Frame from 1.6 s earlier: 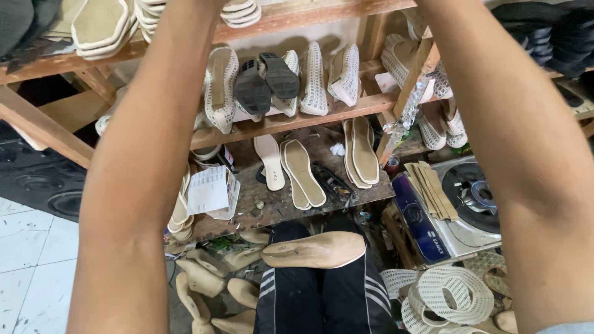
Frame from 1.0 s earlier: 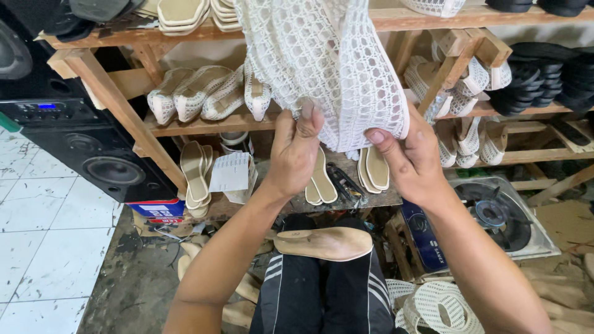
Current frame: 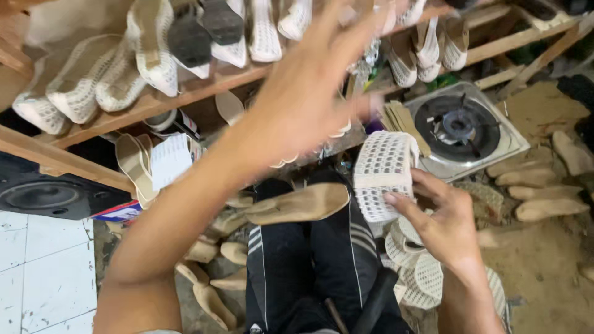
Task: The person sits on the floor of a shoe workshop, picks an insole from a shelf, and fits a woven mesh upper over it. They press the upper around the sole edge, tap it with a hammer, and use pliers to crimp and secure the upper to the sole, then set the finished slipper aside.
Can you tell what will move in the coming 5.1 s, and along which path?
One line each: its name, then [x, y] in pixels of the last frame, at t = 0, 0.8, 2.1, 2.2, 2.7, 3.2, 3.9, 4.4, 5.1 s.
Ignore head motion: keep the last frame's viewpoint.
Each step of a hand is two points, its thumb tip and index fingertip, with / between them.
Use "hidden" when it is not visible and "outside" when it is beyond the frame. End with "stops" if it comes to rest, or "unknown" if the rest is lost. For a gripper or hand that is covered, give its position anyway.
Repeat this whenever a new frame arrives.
white woven mesh shoe upper: [385, 174] [316, 213] [313, 210] [315, 212] [320, 217] [340, 228] [339, 234] [336, 233] [328, 233]
wooden shoe last with insole: [297, 205] [297, 205] [303, 215] [305, 216] [314, 222] [343, 232] [343, 237] [338, 238] [316, 236]
right hand: [389, 198]/[394, 175] [377, 183]/[374, 189] [359, 192]/[366, 197] [362, 194]/[368, 198] [380, 201]/[380, 202] [397, 213]/[398, 215] [396, 211]/[396, 212] [394, 212]/[395, 213] [383, 219]/[387, 222]

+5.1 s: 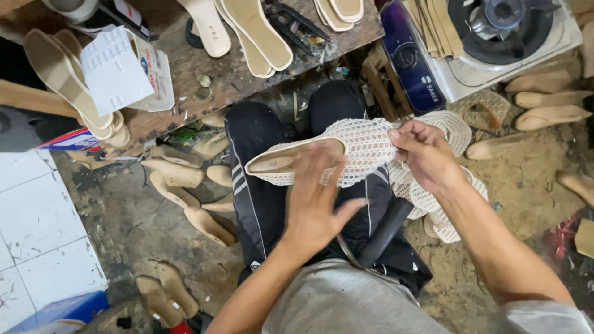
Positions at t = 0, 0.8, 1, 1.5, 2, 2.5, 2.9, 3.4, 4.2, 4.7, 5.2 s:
white woven mesh shoe upper: [329, 153] [230, 112] [229, 110] [244, 100] [261, 106] [260, 108] [239, 105] [237, 115] [307, 172] stops
wooden shoe last with insole: [316, 156] [230, 112] [227, 110] [242, 101] [262, 110] [262, 113] [239, 118] [238, 118] [306, 174] stops
black lasting pliers: [295, 25] [283, 17] [283, 13] outside [310, 131] [284, 126] [249, 122] [265, 151] [327, 140] [299, 141] [314, 234]
left hand: [359, 204]/[343, 161] [216, 95]/[186, 58] [218, 95]/[188, 58] [242, 88]/[214, 46] [269, 113]/[252, 75] [264, 114]/[249, 74] [241, 115]/[222, 63] [220, 95]/[203, 44] [306, 151]/[298, 118] [306, 151]/[296, 118] [300, 151]/[290, 120]
right hand: [395, 134]/[399, 138] [288, 14]/[288, 1] [293, 3]/outside outside [326, 149]/[309, 135] [293, 141]/[306, 125] [265, 141]/[275, 126] [285, 162]/[291, 149] [344, 158]/[340, 155] [321, 155]/[333, 150] [331, 222]/[340, 223]

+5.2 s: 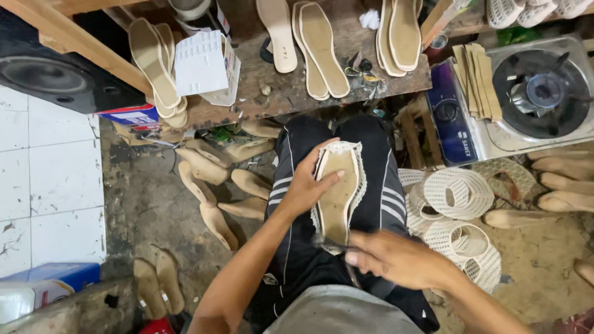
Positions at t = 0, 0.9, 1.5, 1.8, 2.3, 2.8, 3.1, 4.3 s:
white woven mesh shoe upper: [339, 193] [342, 141] [339, 159] [348, 247] [347, 255] [349, 257] [350, 234] [325, 309]
wooden shoe last with insole: [337, 195] [350, 148] [340, 166] [349, 260] [346, 274] [347, 276] [349, 252] [328, 302]
black lasting pliers: [342, 249] [345, 286] stops
left hand: [339, 172]/[335, 142] [338, 147]/[334, 125] [322, 163]/[329, 147] [333, 267]/[326, 206] [315, 233]/[315, 237] [317, 233]/[315, 234] [315, 213]/[313, 216] [301, 286]/[299, 289]
right hand: [356, 243]/[362, 248] [405, 199]/[395, 164] [381, 202]/[379, 173] [384, 222]/[376, 211] [382, 236]/[389, 240] [385, 238]/[391, 242] [387, 220]/[394, 220] outside/[353, 306]

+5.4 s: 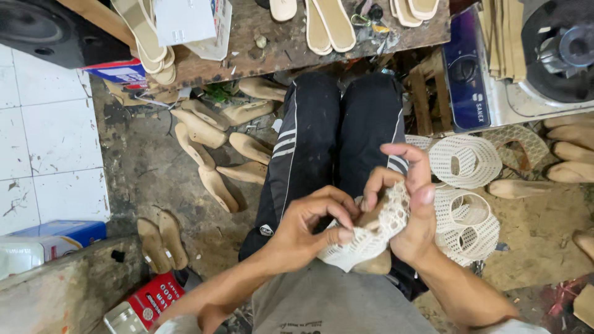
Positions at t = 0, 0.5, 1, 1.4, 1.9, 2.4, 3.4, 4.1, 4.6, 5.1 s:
white woven mesh shoe upper: [369, 232] [367, 228] [313, 146] [330, 159] [374, 99] [373, 100] [372, 92] [367, 96] [363, 104] [363, 108]
wooden shoe last with insole: [371, 232] [372, 232] [322, 160] [325, 163] [369, 102] [368, 99] [357, 95] [353, 100] [353, 107] [355, 109]
black lasting pliers: [375, 260] [375, 260] [375, 260] [375, 260] [304, 241] [378, 182] [409, 102] [408, 99] [407, 98] [403, 99]
left hand: [353, 238]/[353, 214] [354, 243]/[350, 195] [308, 154]/[293, 127] [305, 118]/[315, 96] [386, 100]/[389, 54] [389, 104]/[396, 61] [380, 92]/[396, 57] [381, 87]/[391, 60] [376, 86]/[387, 62] [380, 81]/[391, 58]
right hand: [431, 197]/[386, 155] [430, 194]/[396, 149] [332, 203]/[352, 164] [375, 178]/[348, 175] [303, 252]/[305, 230] [359, 201]/[367, 197] [402, 126]/[416, 104] [406, 125]/[414, 110] [403, 122]/[412, 109] [402, 120]/[414, 110]

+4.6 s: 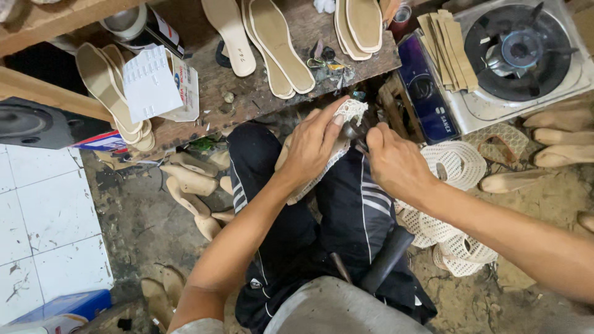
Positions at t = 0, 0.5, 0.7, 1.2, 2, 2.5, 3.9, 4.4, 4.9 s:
white woven mesh shoe upper: [329, 141] [330, 145] [330, 145] [330, 147] [331, 150] [330, 152] [326, 187] [327, 194] [326, 195]
wooden shoe last with insole: [321, 146] [323, 147] [325, 148] [325, 150] [325, 153] [324, 154] [326, 189] [326, 196] [325, 197]
black lasting pliers: [364, 135] [360, 135] [362, 135] [364, 132] [381, 134] [379, 139] [321, 281] stops
flat metal hammer with black handle: [381, 269] [381, 269] [381, 269] [381, 269] [381, 269] [381, 269] [340, 166] [355, 172] [325, 192]
left hand: [337, 124]/[343, 100] [339, 119]/[345, 97] [337, 120]/[343, 97] [339, 120]/[346, 96] [346, 115]/[350, 97] [348, 117]/[352, 102] [333, 158]/[332, 136] [329, 162]/[325, 138] [331, 171]/[326, 133]
right hand: [370, 150]/[375, 138] [369, 149]/[378, 138] [377, 148]/[379, 138] [365, 148]/[379, 136] [372, 150]/[375, 139] [368, 151]/[372, 147] [360, 186]/[364, 178] [352, 182]/[359, 180] [347, 199]/[358, 181]

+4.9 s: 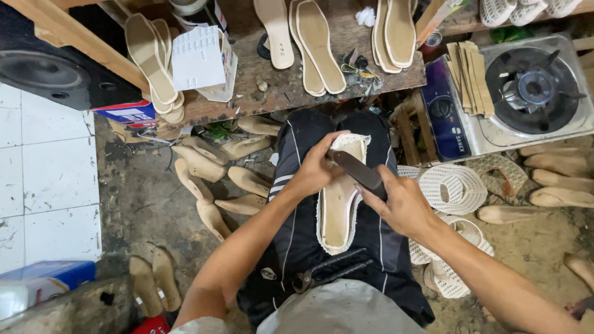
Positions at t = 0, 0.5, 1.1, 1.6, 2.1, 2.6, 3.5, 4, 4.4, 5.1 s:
white woven mesh shoe upper: [341, 193] [339, 191] [340, 123] [329, 115] [318, 121] [326, 120] [339, 130] [338, 122] [340, 126] [342, 128]
wooden shoe last with insole: [340, 195] [338, 192] [341, 128] [330, 119] [322, 123] [328, 123] [339, 134] [336, 126] [340, 130] [341, 132]
black lasting pliers: [329, 272] [329, 272] [318, 268] [385, 156] [353, 78] [372, 83] [364, 127] [358, 120] [359, 119] [392, 139]
flat metal hammer with black handle: [362, 174] [366, 236] [412, 275] stops
left hand: [349, 171]/[350, 135] [333, 144]/[349, 140] [346, 120]/[341, 85] [327, 105]/[311, 70] [321, 113]/[306, 83] [327, 115]/[313, 85] [324, 110]/[340, 86] [328, 105]/[343, 82] [329, 112]/[338, 63] [342, 125]/[352, 88]
right hand: [364, 197]/[376, 182] [380, 242]/[379, 226] [328, 274]/[323, 254] [363, 171]/[375, 167] [331, 99]/[346, 97] [349, 107]/[364, 103] [367, 151]/[376, 130] [357, 141]/[373, 126] [375, 143]/[379, 128] [366, 157]/[369, 152]

